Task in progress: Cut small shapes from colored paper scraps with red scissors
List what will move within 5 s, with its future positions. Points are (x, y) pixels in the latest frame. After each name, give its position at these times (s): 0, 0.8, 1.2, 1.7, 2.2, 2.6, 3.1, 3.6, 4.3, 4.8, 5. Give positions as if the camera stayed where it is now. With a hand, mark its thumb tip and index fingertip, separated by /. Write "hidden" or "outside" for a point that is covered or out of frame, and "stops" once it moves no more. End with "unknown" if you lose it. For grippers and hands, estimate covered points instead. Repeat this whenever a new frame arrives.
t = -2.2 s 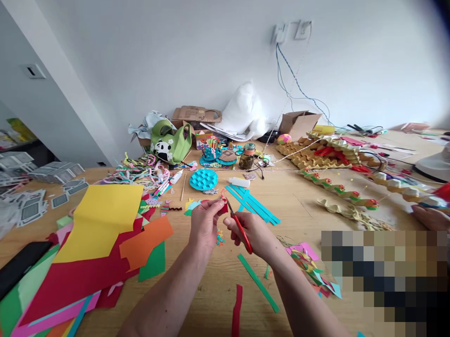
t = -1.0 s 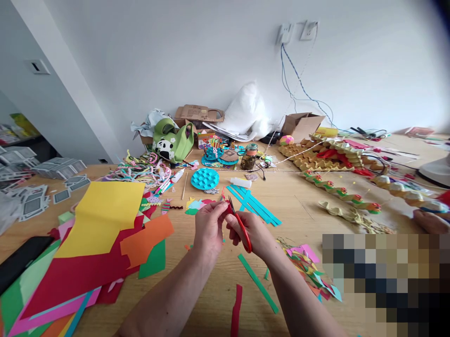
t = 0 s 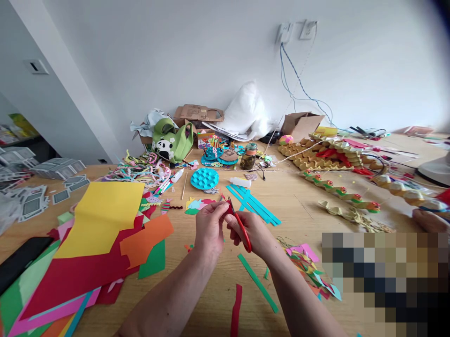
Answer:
red-handled scissors: (240, 227) (240, 226) (240, 226) (241, 226) (243, 228) (253, 217) (264, 210) (264, 208) (267, 208) (265, 210) (263, 212)
red paper scrap: (229, 210) (228, 210) (228, 210) (228, 210) (228, 210) (230, 209) (244, 209) (241, 210) (242, 211) (240, 213) (239, 215)
left hand: (229, 204)/(226, 207) (230, 204)/(228, 208) (230, 205)/(228, 208) (229, 204)/(225, 207) (229, 204)/(226, 205) (231, 205)/(229, 204) (223, 210)/(223, 208) (189, 245)/(191, 249) stops
right hand: (223, 217)/(229, 230) (223, 216)/(230, 230) (223, 216)/(231, 231) (223, 217)/(233, 232) (224, 219)/(236, 233) (230, 213)/(239, 214) (243, 207)/(247, 206) (245, 207)/(248, 205) (247, 207)/(250, 206) (245, 209)/(248, 207) (243, 210)/(246, 209)

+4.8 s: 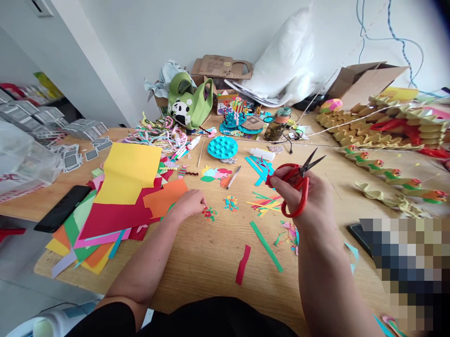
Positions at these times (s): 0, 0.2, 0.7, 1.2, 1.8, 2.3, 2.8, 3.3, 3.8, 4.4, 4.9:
red-handled scissors: (297, 182) (293, 184) (293, 184) (291, 185) (255, 229) (267, 193) (276, 188) (276, 187) (278, 188) (276, 188) (260, 195)
red paper scrap: (269, 181) (267, 183) (266, 183) (265, 186) (244, 244) stops
tiny red paper cutout: hidden hidden hidden hidden (211, 196) (236, 179) (252, 175) (255, 181) (256, 183) (256, 181) (248, 172)
left hand: (202, 207)/(204, 210) (201, 207)/(205, 210) (204, 208)/(205, 210) (202, 209)/(206, 210) (212, 198)/(210, 194) (236, 183)/(238, 175) (252, 176)/(248, 173) (257, 178)/(250, 175) (256, 177)/(252, 175) (256, 182)/(254, 182) (248, 170)/(246, 170)
right hand: (270, 179)/(274, 178) (268, 180)/(271, 179) (267, 181)/(270, 181) (263, 184)/(268, 182) (247, 226)/(247, 227) (247, 190)/(250, 191) (253, 180)/(259, 183) (254, 179)/(258, 178) (256, 182)/(262, 181) (255, 183)/(262, 183) (244, 180)/(249, 192)

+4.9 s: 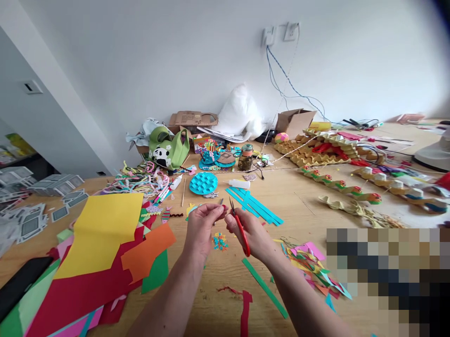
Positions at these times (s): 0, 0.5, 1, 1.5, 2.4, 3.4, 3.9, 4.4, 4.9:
right hand: (223, 217)/(231, 227) (217, 219)/(226, 235) (216, 221)/(222, 236) stops

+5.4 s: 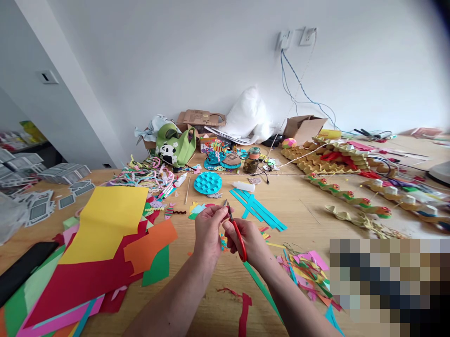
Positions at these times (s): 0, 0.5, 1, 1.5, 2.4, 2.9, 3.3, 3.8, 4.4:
red-handled scissors: (238, 234) (239, 235) (241, 235) (241, 235) (242, 235) (255, 226) (266, 223) (277, 226) (328, 251)
tiny red paper cutout: (228, 210) (229, 210) (229, 210) (229, 209) (228, 209) (228, 209) (201, 245) hidden hidden
left hand: (228, 208)/(229, 209) (228, 208)/(229, 210) (229, 209)/(230, 210) (229, 208)/(229, 210) (227, 207)/(228, 208) (228, 209)/(229, 210) (197, 244)/(199, 249) (189, 251)/(194, 252) outside/(246, 328)
right hand: (221, 220)/(227, 237) (221, 223)/(229, 238) (221, 224)/(230, 237) (222, 225)/(233, 240) (222, 226)/(236, 240) (235, 215)/(244, 230) (245, 210)/(252, 227) (254, 213)/(260, 233) (294, 228)/(294, 252)

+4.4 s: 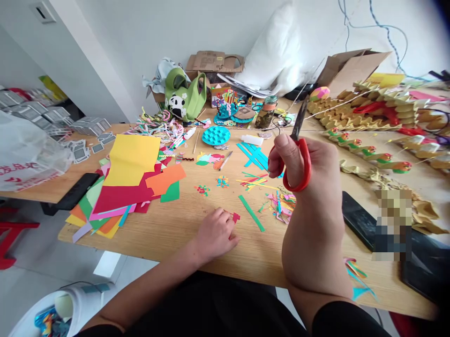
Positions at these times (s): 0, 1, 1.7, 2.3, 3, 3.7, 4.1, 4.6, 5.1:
red-handled scissors: (297, 153) (310, 154) (287, 158) (283, 159) (258, 162) (250, 166) (254, 159) (238, 171) (239, 170)
red paper scrap: (236, 217) (236, 217) (236, 217) (234, 217) (226, 168) (231, 172) (234, 164) (222, 150) (224, 153)
left hand: (239, 238)/(233, 229) (231, 228)/(232, 227) (226, 229)/(230, 232) (226, 215)/(228, 218) (225, 174)/(224, 175) (228, 166)/(228, 165) (235, 158)/(231, 159) (221, 143)/(219, 145) (224, 146)/(222, 148)
right hand: (272, 134)/(272, 162) (284, 130)/(281, 164) (261, 144)/(266, 165) (253, 150)/(261, 168) (235, 164)/(234, 160) (233, 168)/(236, 164) (237, 155)/(240, 158) (222, 164)/(232, 177) (223, 162)/(230, 177)

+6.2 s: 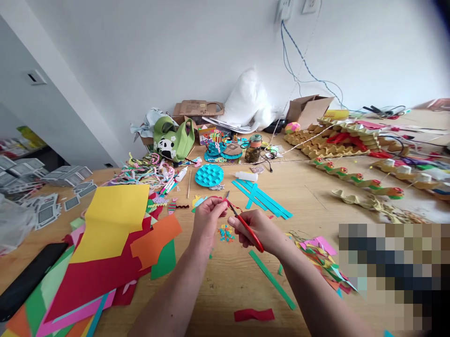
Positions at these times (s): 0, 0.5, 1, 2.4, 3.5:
left hand: (227, 202)/(225, 204) (230, 206)/(229, 208) (229, 210)/(228, 212) stops

